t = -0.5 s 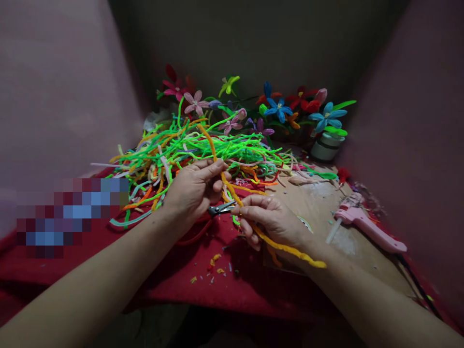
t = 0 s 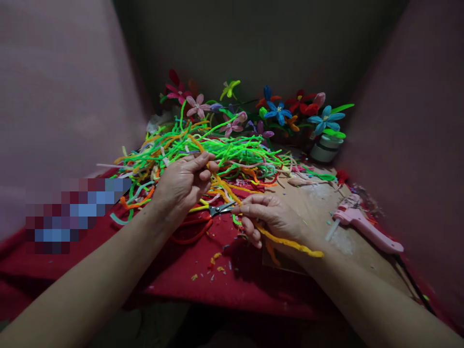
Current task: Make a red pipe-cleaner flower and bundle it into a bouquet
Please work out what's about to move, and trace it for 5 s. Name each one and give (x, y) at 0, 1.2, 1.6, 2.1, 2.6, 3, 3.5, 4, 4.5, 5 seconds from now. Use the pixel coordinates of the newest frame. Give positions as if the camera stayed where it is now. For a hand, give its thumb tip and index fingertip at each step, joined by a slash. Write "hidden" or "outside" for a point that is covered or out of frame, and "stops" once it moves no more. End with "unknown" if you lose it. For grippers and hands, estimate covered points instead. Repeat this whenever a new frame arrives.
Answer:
orange pipe cleaner: (239, 204) (250, 198) (250, 197) (252, 198) (253, 199) (251, 199) (249, 203) (251, 200) (246, 212) (261, 227)
red-handled scissors: (207, 214) hidden (209, 208) (211, 208) (212, 210) (212, 212) (206, 198) (201, 208) hidden hidden
right hand: (240, 208)/(239, 215) (249, 200)/(250, 199) (249, 200)/(250, 198) (247, 203)/(252, 200) (247, 205)/(253, 202) (247, 206)/(252, 203) (248, 208)/(249, 203) (249, 203)/(250, 200) (241, 204)/(235, 213) (243, 201)/(239, 213)

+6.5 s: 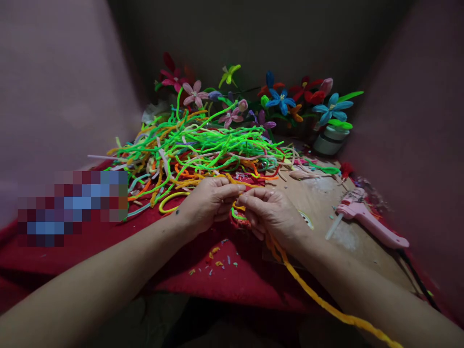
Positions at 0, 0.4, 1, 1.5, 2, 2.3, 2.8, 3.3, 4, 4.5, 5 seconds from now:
orange pipe cleaner: (287, 264) (288, 257) (282, 259) (278, 254) (280, 254) (279, 253) (284, 248) (285, 250) (287, 250) stops
red-handled scissors: hidden hidden hidden hidden hidden hidden (199, 204) (198, 202) (214, 206) (220, 206) hidden
left hand: (248, 187)/(229, 196) (244, 186)/(225, 196) (242, 184)/(229, 193) (243, 184)/(238, 193) (242, 184)/(235, 192) (242, 185)/(228, 196) (216, 179)/(214, 182) (185, 208)/(189, 200) (202, 212)/(216, 195) (209, 214)/(221, 198) unknown
right hand: (240, 197)/(243, 208) (241, 198)/(243, 202) (247, 198)/(246, 199) (246, 191)/(245, 199) (247, 198)/(250, 198) (246, 200)/(247, 199) (249, 196)/(252, 197) (254, 193)/(255, 191) (256, 189)/(258, 189) (255, 191)/(255, 189) (252, 193)/(256, 194)

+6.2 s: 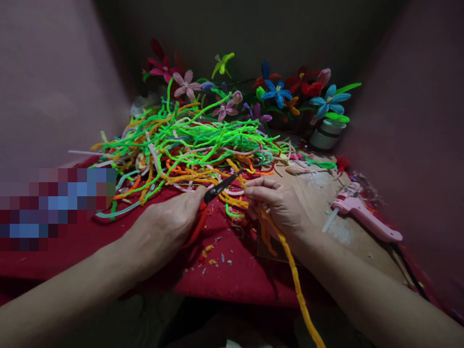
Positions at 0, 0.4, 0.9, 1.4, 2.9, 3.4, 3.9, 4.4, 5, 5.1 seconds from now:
orange pipe cleaner: (286, 246) (281, 247) (287, 251) (270, 238) (214, 148) (198, 160) (189, 143) (176, 125) (243, 165) (250, 168)
red-handled scissors: (205, 199) (192, 200) hidden hidden hidden (188, 204) (188, 204) (188, 204) hidden hidden
left hand: (189, 212)/(207, 193) (182, 205)/(190, 197) (240, 177)/(238, 186) (223, 145)/(225, 146) (219, 145)/(223, 144) (198, 141)/(186, 131) (193, 136)/(184, 127) (178, 119)/(179, 118) (243, 166)/(244, 165) (250, 171)/(254, 172)
right hand: (246, 190)/(248, 189) (246, 180)/(247, 183) (237, 189)/(235, 199) (234, 194)/(224, 208) (232, 192)/(222, 204) (226, 203)/(217, 216) (225, 209)/(221, 223) (255, 178)/(245, 188) (254, 169)/(250, 184) (256, 169)/(251, 182)

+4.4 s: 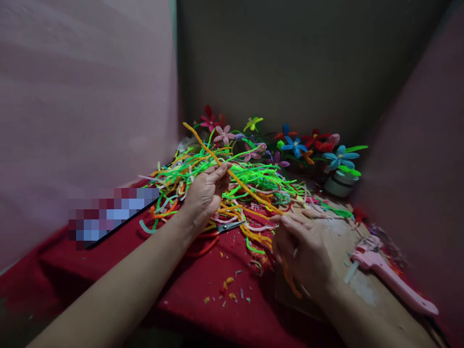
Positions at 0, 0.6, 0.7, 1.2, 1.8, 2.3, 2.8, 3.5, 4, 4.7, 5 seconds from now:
orange pipe cleaner: (228, 172) (272, 205) (276, 209) (274, 215) (272, 219) (272, 219) (274, 218) (266, 197) (265, 197) (263, 199) (267, 204)
left hand: (227, 166)/(228, 165) (271, 206)/(272, 205) (277, 212)/(280, 213) (277, 217)/(275, 218) (276, 215)/(272, 220) (278, 220)/(270, 229) (280, 222)/(276, 230) (274, 209)/(271, 212) (274, 207)/(265, 215) (271, 207)/(264, 208) (274, 213)/(266, 215)
right hand: (282, 219)/(273, 226) (281, 211)/(276, 222) (281, 211)/(277, 221) (276, 213)/(273, 222) (269, 220)/(266, 230) (263, 227)/(264, 239) (266, 238)/(273, 250) (276, 225)/(268, 232) (274, 225)/(274, 232) (269, 226)/(272, 233) (272, 222)/(273, 229)

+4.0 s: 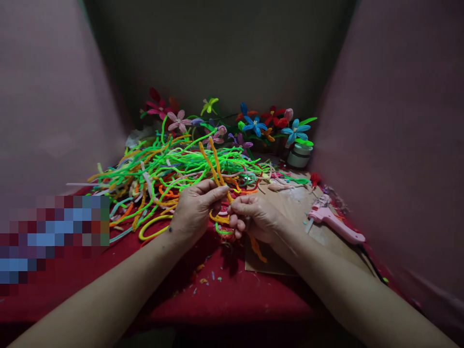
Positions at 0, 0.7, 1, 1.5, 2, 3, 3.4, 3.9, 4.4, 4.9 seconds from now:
orange pipe cleaner: (219, 180) (219, 183) (223, 186) (224, 187) (227, 186) (225, 189) (204, 207) (225, 186) (223, 189) (228, 198)
left hand: (229, 188)/(222, 198) (227, 189)/(222, 192) (231, 194)/(224, 198) (232, 196)/(223, 201) (229, 198)/(233, 199) (223, 208)/(219, 216) (226, 193)/(225, 192) (229, 202)/(221, 210) (221, 195)/(218, 202) (220, 200)/(217, 208)
right hand: (230, 205)/(233, 213) (226, 208)/(232, 214) (228, 203)/(231, 209) (229, 205)/(231, 211) (234, 203)/(236, 208) (229, 210)/(230, 219) (233, 198)/(231, 206) (227, 208)/(227, 216) (220, 206)/(225, 214) (223, 210)/(226, 218)

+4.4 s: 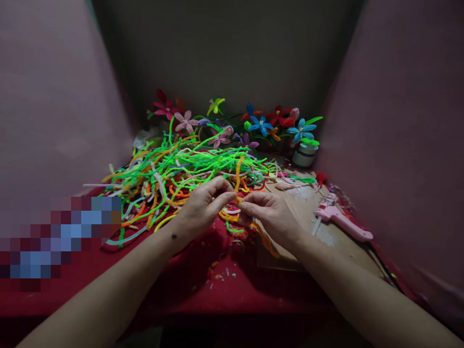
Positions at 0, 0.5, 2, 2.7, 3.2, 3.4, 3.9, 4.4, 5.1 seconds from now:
orange pipe cleaner: (237, 189) (242, 197) (223, 217) (238, 210) (236, 204) (236, 207) (237, 205) (238, 205) (236, 211)
left hand: (236, 194)/(232, 201) (234, 199)/(232, 207) (234, 202)/(228, 212) (240, 197)/(236, 205) (241, 194)/(230, 209) (239, 193)/(226, 208) (237, 193)/(234, 207) (244, 200)/(234, 209) (243, 201)/(232, 209)
right hand: (237, 204)/(240, 212) (237, 209)/(240, 217) (230, 213)/(233, 221) (232, 214)/(230, 222) (236, 213)/(238, 223) (229, 213)/(233, 224) (232, 213)/(231, 219) (233, 212)/(236, 226) (236, 214)/(231, 222)

